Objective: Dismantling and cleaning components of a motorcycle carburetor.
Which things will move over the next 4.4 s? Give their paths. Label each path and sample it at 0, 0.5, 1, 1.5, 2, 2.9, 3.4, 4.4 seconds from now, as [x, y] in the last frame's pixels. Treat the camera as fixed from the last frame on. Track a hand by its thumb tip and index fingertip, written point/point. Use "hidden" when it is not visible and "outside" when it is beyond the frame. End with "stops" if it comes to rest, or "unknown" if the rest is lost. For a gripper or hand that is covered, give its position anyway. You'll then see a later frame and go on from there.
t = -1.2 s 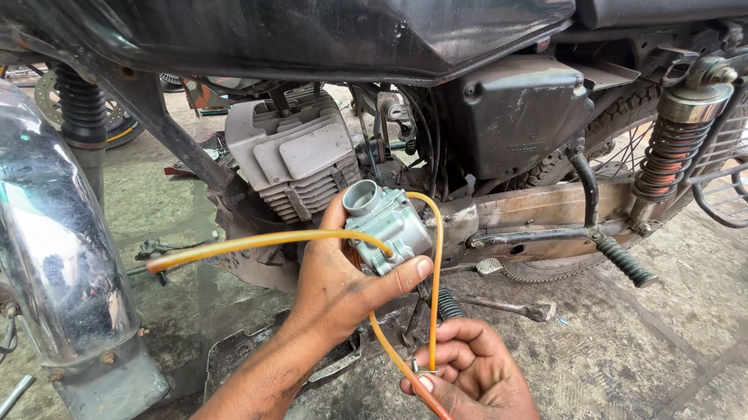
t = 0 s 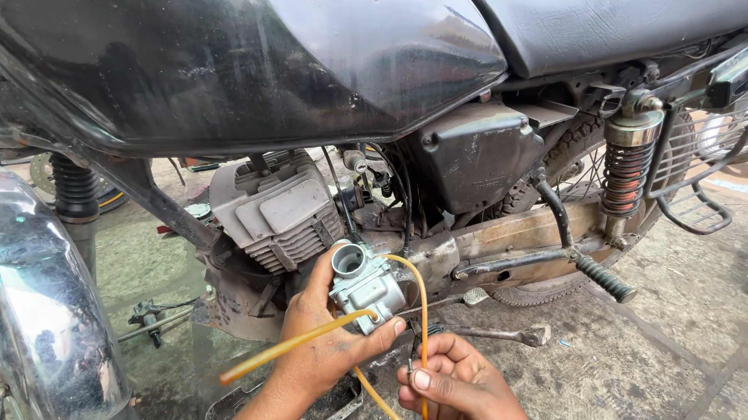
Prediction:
silver carburetor with yellow hoses: [366, 287] [373, 294] [369, 297] [367, 301] [366, 298] [365, 303] [367, 306] [377, 312]
small metal screw with hose clip: [411, 365] [414, 352] [419, 355] [429, 364] [429, 357] [425, 315] [414, 309] [409, 308]
left hand: [402, 324]/[355, 249] [404, 334]/[359, 246] [395, 338]/[360, 251] [389, 338]/[357, 257] [388, 337]/[354, 253] [387, 344]/[353, 258] [388, 351]/[356, 263] [390, 354]/[363, 270]
right hand: [420, 370]/[422, 352] [422, 352]/[428, 341] [425, 360]/[429, 345] [443, 369]/[429, 357] [447, 360]/[435, 355] [436, 320]/[430, 307] [426, 309]/[417, 300] [416, 307]/[418, 300]

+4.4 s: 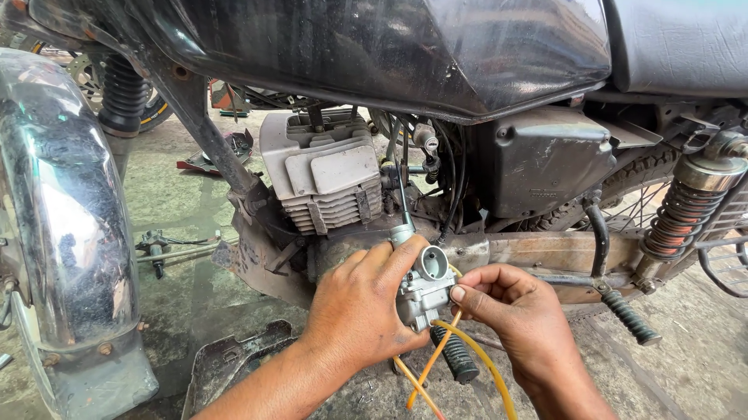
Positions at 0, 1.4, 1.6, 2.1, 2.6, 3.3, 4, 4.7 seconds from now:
right hand: [460, 293]/[460, 286] [461, 283]/[463, 282] [465, 284]/[465, 285] [462, 292]/[467, 284] [466, 281]/[482, 272] [462, 297]/[472, 289] [455, 303]/[465, 297] [442, 409]/[434, 406]

